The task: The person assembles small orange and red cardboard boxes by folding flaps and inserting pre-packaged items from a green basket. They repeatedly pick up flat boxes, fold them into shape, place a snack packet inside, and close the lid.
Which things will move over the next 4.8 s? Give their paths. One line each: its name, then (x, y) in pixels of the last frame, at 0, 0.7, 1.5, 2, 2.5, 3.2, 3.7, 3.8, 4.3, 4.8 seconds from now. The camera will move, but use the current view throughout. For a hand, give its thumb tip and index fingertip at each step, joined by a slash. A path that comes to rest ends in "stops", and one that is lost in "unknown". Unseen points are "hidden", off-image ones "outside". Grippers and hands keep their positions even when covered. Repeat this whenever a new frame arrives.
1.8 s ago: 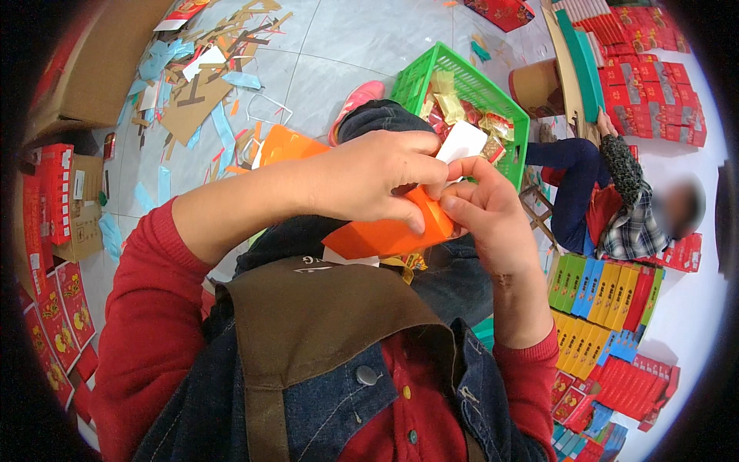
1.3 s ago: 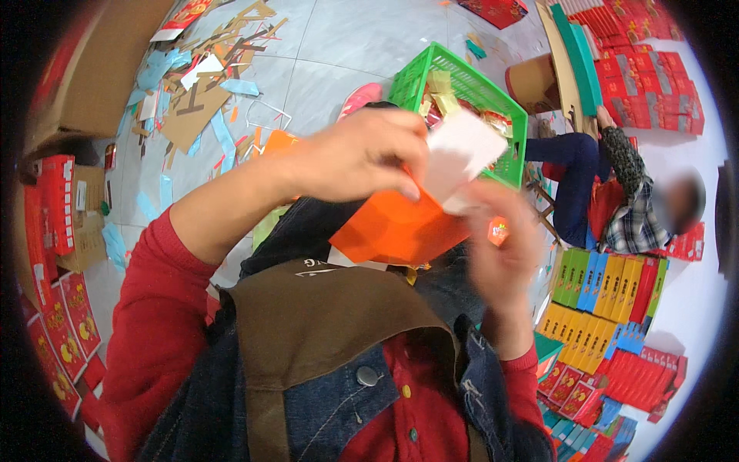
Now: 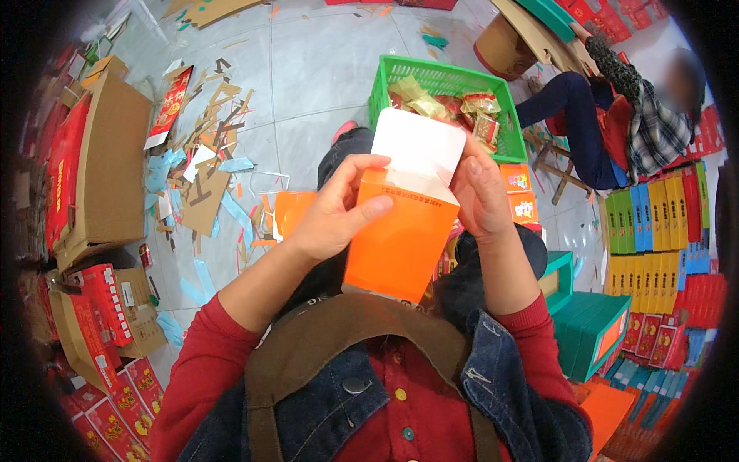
small orange cardboard box: (400, 237) (392, 236) (386, 232) (379, 231) (426, 121) (446, 49) (431, 61) (437, 61) (422, 36) (416, 27)
small gold snack packet: hidden hidden hidden hidden hidden (483, 133) (518, 81) (492, 85) (486, 52) (459, 34)
left hand: (387, 203)/(381, 161) (390, 212)/(382, 166) (380, 219)/(373, 172) (373, 203)/(371, 176) (406, 72)/(408, 79) (439, 60)/(430, 30) (393, 36)/(398, 43) (396, 37)/(402, 45) (374, 28)/(383, 33) (375, 27)/(392, 25)
right hand: (476, 156)/(436, 136) (417, 192)/(395, 170) (429, 196)/(414, 174) (428, 210)/(422, 197) (502, 111)/(496, 108) (471, 141)/(493, 146) (515, 101)/(514, 74) (509, 100)/(504, 65) (501, 63)/(501, 71) (496, 32)/(504, 27)

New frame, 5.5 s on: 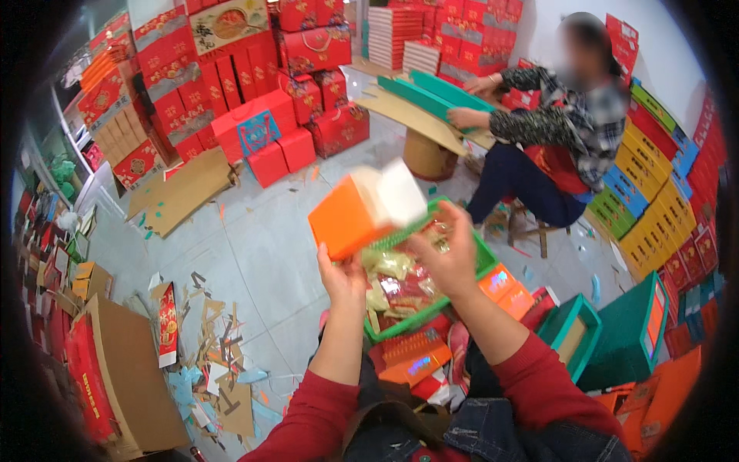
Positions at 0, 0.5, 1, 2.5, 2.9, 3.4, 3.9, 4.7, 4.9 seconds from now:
small orange cardboard box: (349, 216) (396, 317) (417, 428) (427, 435) (430, 435) (428, 438) (425, 438) (476, 383) (523, 333)
left hand: (325, 248)/(333, 238) (414, 381)/(420, 376) (398, 431)/(377, 400) (403, 421)/(390, 400) (410, 422)/(406, 399) (412, 423)/(412, 405) (412, 424)/(410, 403) (405, 365)/(414, 369) (379, 353)/(378, 351)
right hand: (414, 237)/(436, 208) (414, 347)/(422, 323) (433, 429)/(442, 383) (459, 415)/(443, 380) (441, 415)/(422, 403) (431, 409)/(422, 399) (424, 411)/(426, 407) (472, 391)/(478, 367) (525, 342)/(527, 336)

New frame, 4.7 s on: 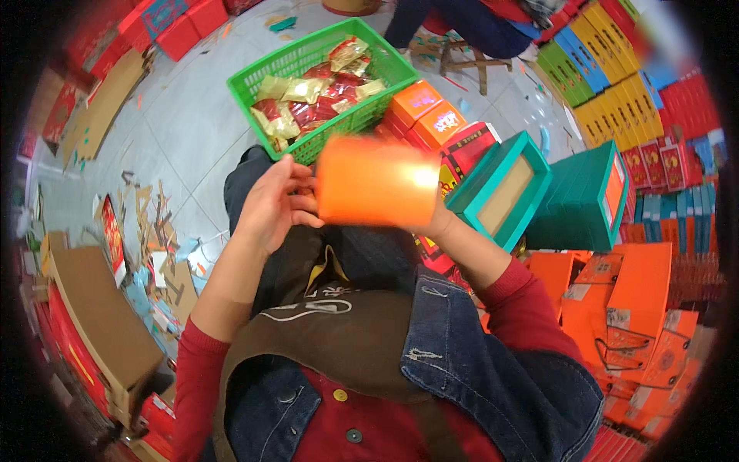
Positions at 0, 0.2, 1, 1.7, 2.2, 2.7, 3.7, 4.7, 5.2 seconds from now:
small orange cardboard box: (379, 182) (452, 146) (438, 180) (438, 173) (439, 168) (439, 168) hidden hidden hidden
small orange cardboard box: (439, 125) (439, 125) (439, 125) (430, 159) (424, 181) (412, 174) (439, 126) stops
red cardboard box with picture label: hidden hidden (347, 220) (347, 220) (347, 220) (347, 220) (347, 220) (310, 150) (314, 175)
left hand: (284, 160)/(300, 169) (257, 151)/(260, 153) (201, 197)/(203, 188) (189, 210)/(193, 199) (187, 202)/(191, 193) (185, 198)/(189, 190) (184, 217)/(187, 207) (243, 199)/(229, 175) (310, 221)/(304, 201)
right hand: (379, 199)/(379, 160) (456, 157)/(459, 154) (446, 174)/(445, 179) (402, 162)/(406, 164) (419, 195)/(440, 183) (419, 186)/(430, 171) (376, 208)/(378, 205) (357, 187)/(348, 178) (350, 171)/(349, 147)

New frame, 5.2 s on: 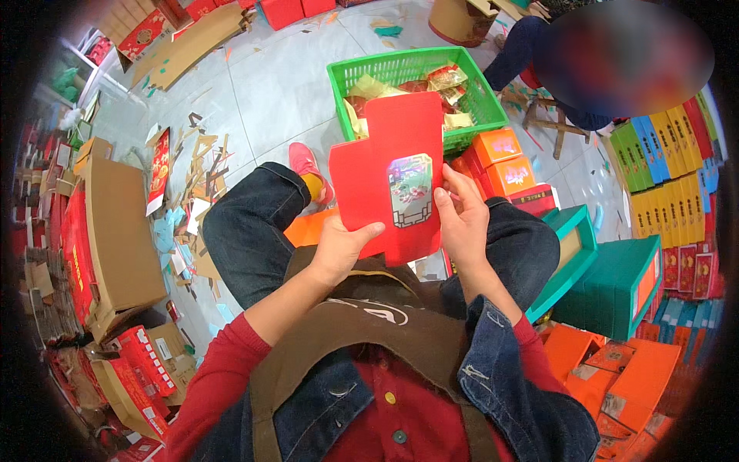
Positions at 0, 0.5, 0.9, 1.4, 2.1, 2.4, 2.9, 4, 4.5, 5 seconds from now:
red cardboard box with picture label: (389, 185) (390, 186) (379, 192) (377, 188) (397, 197) (389, 208) (388, 208) (385, 242) (394, 243) (395, 244)
left hand: (382, 227)/(381, 206) (379, 228)/(381, 216) (370, 214)/(339, 183) (362, 185)/(371, 169) (345, 182)/(350, 178) (374, 196)/(376, 187) (394, 222)/(358, 166) (375, 222)/(364, 185) (383, 229)/(360, 179) (384, 239)/(363, 159)
right hand: (435, 192)/(440, 170) (435, 183)/(440, 161) (407, 188)/(407, 174) (386, 190)/(391, 162) (448, 152)/(449, 152) (427, 168)/(433, 155) (388, 203)/(394, 196) (411, 212)/(415, 184) (432, 195)/(402, 195) (397, 207)/(376, 182)

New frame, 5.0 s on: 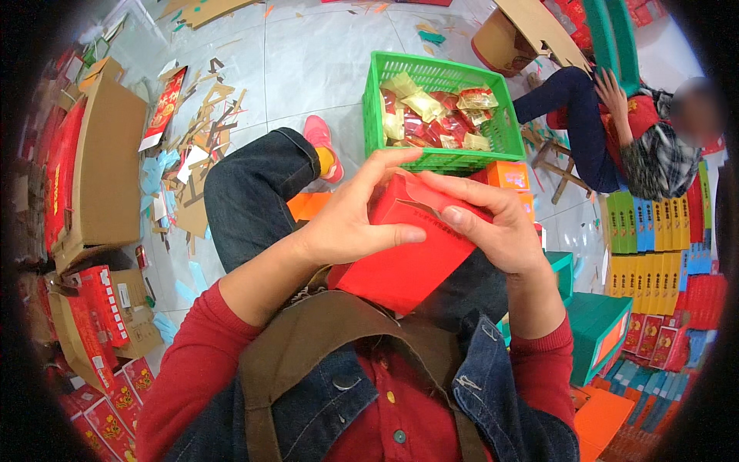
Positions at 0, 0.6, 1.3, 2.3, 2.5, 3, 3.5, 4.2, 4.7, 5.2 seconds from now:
red cardboard box with picture label: (406, 245) (395, 249) (391, 235) (319, 54) (331, 49) (358, 52) (394, 90) (415, 194) (409, 256) (411, 259)
large gold snack packet: hidden hidden hidden (420, 143) (429, 133) (473, 81) (460, 121) (418, 192) hidden hidden
left hand: (421, 240)/(417, 155) (417, 252)/(419, 167) (403, 208)/(403, 174) (283, 32)/(287, 33) (291, 35)/(297, 36) (312, 42)/(315, 47) (344, 76)/(348, 79) (367, 152)/(402, 157) (381, 258)/(382, 199) (398, 253)/(408, 219)
right hand: (446, 212)/(428, 182) (427, 217)/(423, 196) (451, 210)/(447, 204) (395, 135)/(401, 141) (402, 135)/(407, 138) (501, 97)/(502, 96) (495, 129)/(498, 136) (427, 221)/(456, 153) (426, 277)/(456, 228) (444, 256)/(437, 231)

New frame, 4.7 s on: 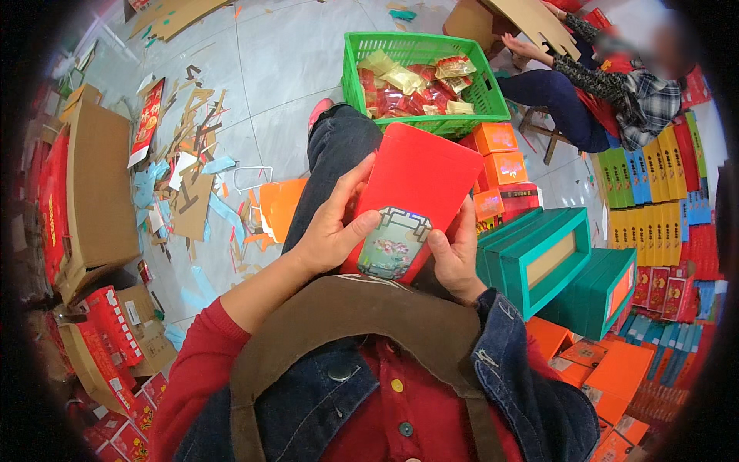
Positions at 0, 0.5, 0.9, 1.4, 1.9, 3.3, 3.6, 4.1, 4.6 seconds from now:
red cardboard box with picture label: (406, 214) (409, 217) (404, 220) (404, 242) (401, 261) (415, 272) stops
left hand: (379, 217)/(371, 161) (395, 211)/(400, 177) (391, 209)/(392, 188) (408, 273)/(395, 216) (409, 294)/(389, 224) (408, 307)/(408, 262) (408, 314)/(410, 265) (404, 321)/(408, 272) (408, 312)/(406, 265)
right hand: (426, 233)/(449, 181) (441, 211)/(431, 189) (452, 204)/(442, 179) (407, 268)/(423, 206) (408, 276)/(422, 228) (457, 259)/(458, 255) (449, 264)/(452, 258) (440, 270)/(448, 262) (412, 305)/(431, 266)

